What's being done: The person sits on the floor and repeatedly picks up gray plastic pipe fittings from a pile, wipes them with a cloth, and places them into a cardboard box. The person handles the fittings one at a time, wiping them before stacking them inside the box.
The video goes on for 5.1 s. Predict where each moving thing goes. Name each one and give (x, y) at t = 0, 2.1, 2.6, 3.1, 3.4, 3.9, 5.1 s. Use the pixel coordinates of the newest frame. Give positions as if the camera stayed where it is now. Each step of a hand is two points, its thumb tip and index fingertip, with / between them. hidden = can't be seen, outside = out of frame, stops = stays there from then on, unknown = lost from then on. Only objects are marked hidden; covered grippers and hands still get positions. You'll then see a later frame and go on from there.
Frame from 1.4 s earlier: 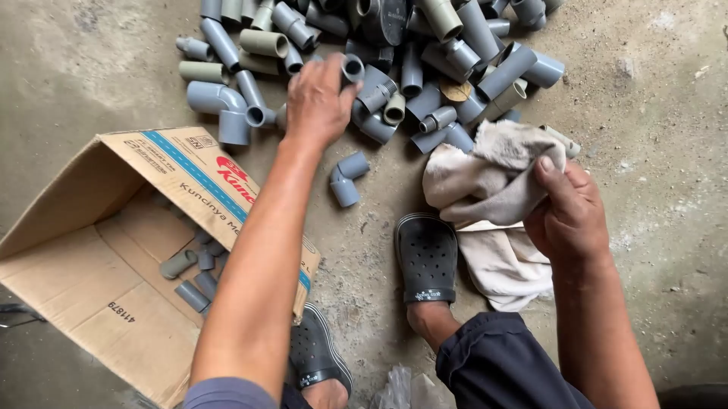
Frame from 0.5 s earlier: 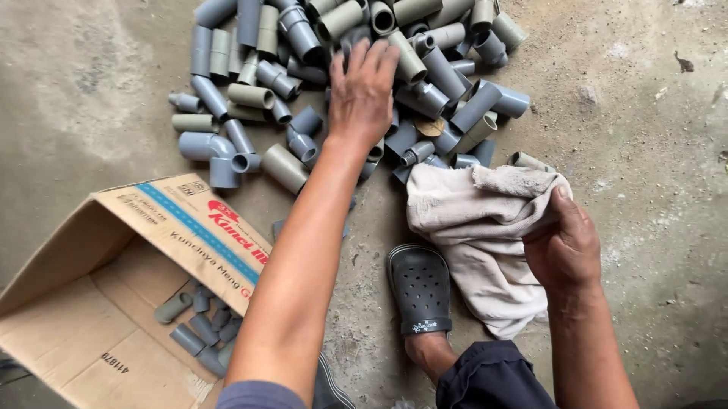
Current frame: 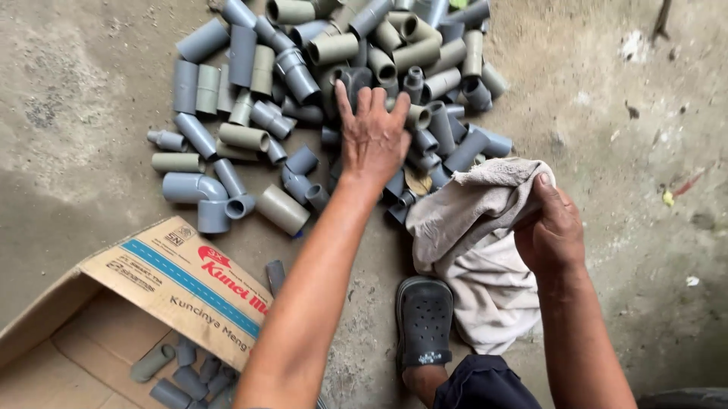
off-white cloth: (478, 239) (383, 211) (394, 214) (435, 240) (473, 283) (464, 360) (461, 282)
olive-green pipe coupling: hidden (393, 181) (408, 198) (427, 212) (436, 215) (363, 260) (162, 399)
right hand: (545, 172)/(519, 182) (403, 157)/(381, 157) (421, 169)/(399, 166) (431, 200)/(420, 179) (425, 235)/(428, 218) (411, 310)/(410, 322) (487, 196)/(487, 204)

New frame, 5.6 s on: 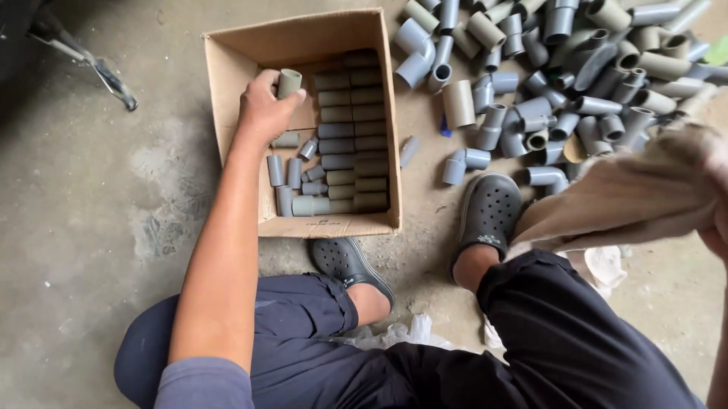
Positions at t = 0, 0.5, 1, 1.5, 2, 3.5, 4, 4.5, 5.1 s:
off-white cloth: (626, 199) (603, 227) (606, 217) (633, 230) (619, 229) (659, 227) (642, 230) (666, 219) (658, 226)
olive-green pipe coupling: (289, 84) (318, 94) (341, 77) hidden hidden hidden hidden hidden hidden
gray pipe coupling: hidden hidden hidden hidden hidden (559, 151) (566, 153) (569, 113) (603, 100)
left hand: (302, 95)/(295, 90) (327, 105)/(320, 82) (343, 76)/(343, 65) (589, 91)/(610, 71) (582, 154)/(606, 124) (584, 134)/(544, 160) (584, 166)/(560, 160) (552, 76)/(584, 106) (598, 49)/(624, 85)
right hand: (696, 159)/(677, 149) (680, 255)/(676, 220) (681, 207)/(672, 194) outside/(721, 188) (709, 220)/(691, 195) (592, 155)/(580, 138) (580, 150)/(574, 158) (617, 137)/(586, 149) (599, 138)/(589, 148)

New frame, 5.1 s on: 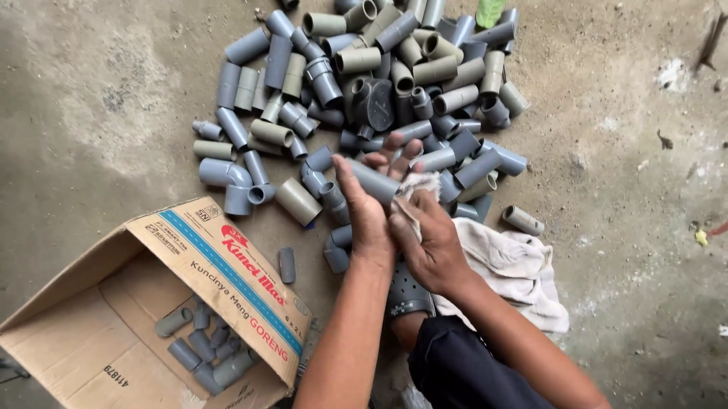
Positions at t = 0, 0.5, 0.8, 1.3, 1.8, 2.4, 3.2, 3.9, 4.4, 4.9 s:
off-white cloth: (500, 267) (496, 272) (428, 246) (433, 242) (433, 247) (477, 242) (491, 259) (499, 271) (483, 280) (443, 254)
gray pipe coupling: (372, 182) (380, 188) (343, 183) (111, 292) hidden hidden hidden hidden hidden hidden
gray pipe coupling: (412, 132) (412, 132) (412, 132) (412, 132) (412, 132) (412, 132) (416, 172) (385, 206) (344, 203) (143, 307)
left hand: (329, 147)/(383, 153) (370, 160)/(379, 169) (365, 173)/(351, 168) (118, 310)/(106, 277) (179, 260)/(183, 246) (260, 205)/(258, 194) (409, 169)/(420, 155) (348, 174)/(388, 196) (358, 179)/(360, 168) (156, 307)/(142, 287)
right hand: (400, 208)/(402, 215) (417, 204)/(404, 180) (446, 198)/(441, 186) (472, 193)/(461, 184) (477, 192)/(468, 182) (535, 202)/(529, 183) (460, 197)/(457, 183) (398, 232)/(394, 241) (400, 231)/(390, 215) (477, 230)/(475, 189)

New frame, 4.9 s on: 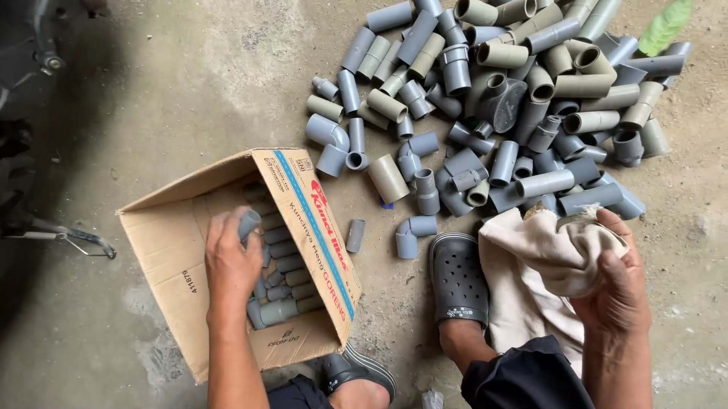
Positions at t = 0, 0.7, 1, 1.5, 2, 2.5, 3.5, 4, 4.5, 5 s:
off-white cloth: (546, 267) (561, 271) (561, 266) (591, 248) (619, 267) (586, 299) (485, 277) (482, 277) (491, 282) (510, 276)
gray pipe coupling: (504, 162) (504, 162) (504, 162) (515, 156) (499, 213) (504, 204) (286, 241) (260, 245) (234, 249) hidden
short gray pipe socket: (242, 280) (242, 280) (242, 280) (242, 280) (242, 280) (242, 280) (242, 280) (242, 280) (242, 280) (234, 263)
left hand: (257, 229)/(251, 207) (277, 214)/(269, 207) (349, 180)/(349, 178) (514, 171)/(505, 139) (505, 176)/(504, 177) (524, 210)/(506, 191) (288, 248)/(283, 223) (279, 225)/(282, 201) (216, 262)/(222, 252) (235, 260)/(248, 249)
right hand: (603, 254)/(604, 213) (609, 245)/(616, 219) (618, 246)/(624, 222) (625, 232)/(628, 210) (552, 204)/(544, 189) (519, 233)/(520, 241) (556, 222)/(544, 208) (544, 226)/(541, 215) (553, 229)/(545, 219) (558, 234)/(550, 225)

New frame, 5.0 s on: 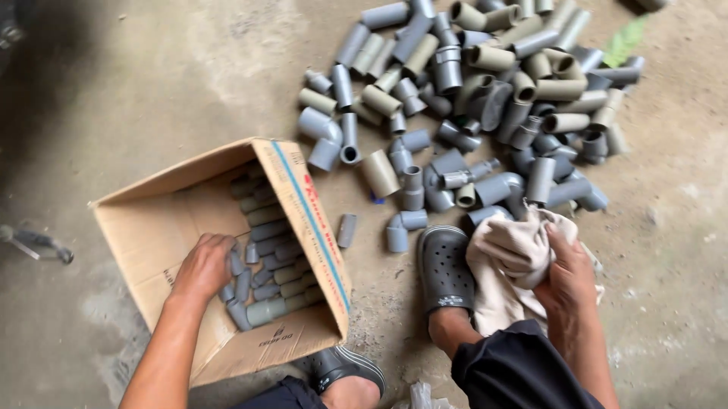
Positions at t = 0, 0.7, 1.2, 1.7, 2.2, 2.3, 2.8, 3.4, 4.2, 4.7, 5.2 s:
off-white cloth: (514, 261) (526, 270) (299, 395) (122, 335) stops
short gray pipe socket: (218, 267) (206, 241) (177, 248) (139, 266) (134, 243) (133, 238) (129, 218) stops
short gray pipe socket: (244, 281) (244, 281) (244, 281) hidden hidden hidden hidden (207, 198) hidden hidden hidden
short olive-green pipe socket: (226, 250) (226, 250) (226, 250) (226, 250) (226, 250) (226, 250) (226, 250) (226, 250) (215, 216) (210, 215) (214, 204)
left hand: (220, 263)/(235, 251) (217, 246)/(215, 233) (182, 255)/(194, 231) (170, 262)/(157, 249) (84, 262)/(93, 250) (91, 259)/(97, 250) (86, 260)/(93, 251) (88, 260)/(93, 250) (93, 259)/(90, 238) stops
right hand: (546, 224)/(537, 216) (563, 227)/(551, 216) (337, 324)/(324, 305) (175, 283)/(170, 259) (224, 206)/(212, 197) (213, 204)/(202, 190) (216, 251)/(225, 255) (209, 202)/(210, 206) (223, 226)/(206, 212) (207, 224)/(201, 218) (220, 257)/(212, 228)

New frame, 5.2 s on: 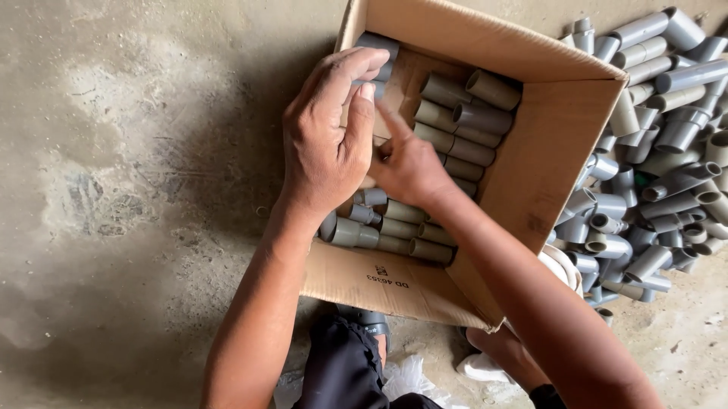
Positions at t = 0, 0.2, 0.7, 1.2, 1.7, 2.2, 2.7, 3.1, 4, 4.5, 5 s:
short olive-green pipe socket: (408, 92) (421, 88) (413, 61) hidden hidden hidden hidden hidden hidden hidden hidden
narrow dark gray pipe piece: (328, 226) (328, 226) (328, 226) (328, 226) (351, 195) (379, 156) (389, 120) hidden hidden hidden hidden
right hand: (371, 156)/(374, 113) (416, 106)/(424, 94) (416, 77)/(427, 93) (380, 152)/(393, 157) (326, 213)/(335, 209) (360, 168)/(357, 173) (383, 120)/(400, 120) (374, 126)/(376, 127) (371, 168)/(374, 155) (350, 223)/(349, 216) (391, 172)/(380, 173)

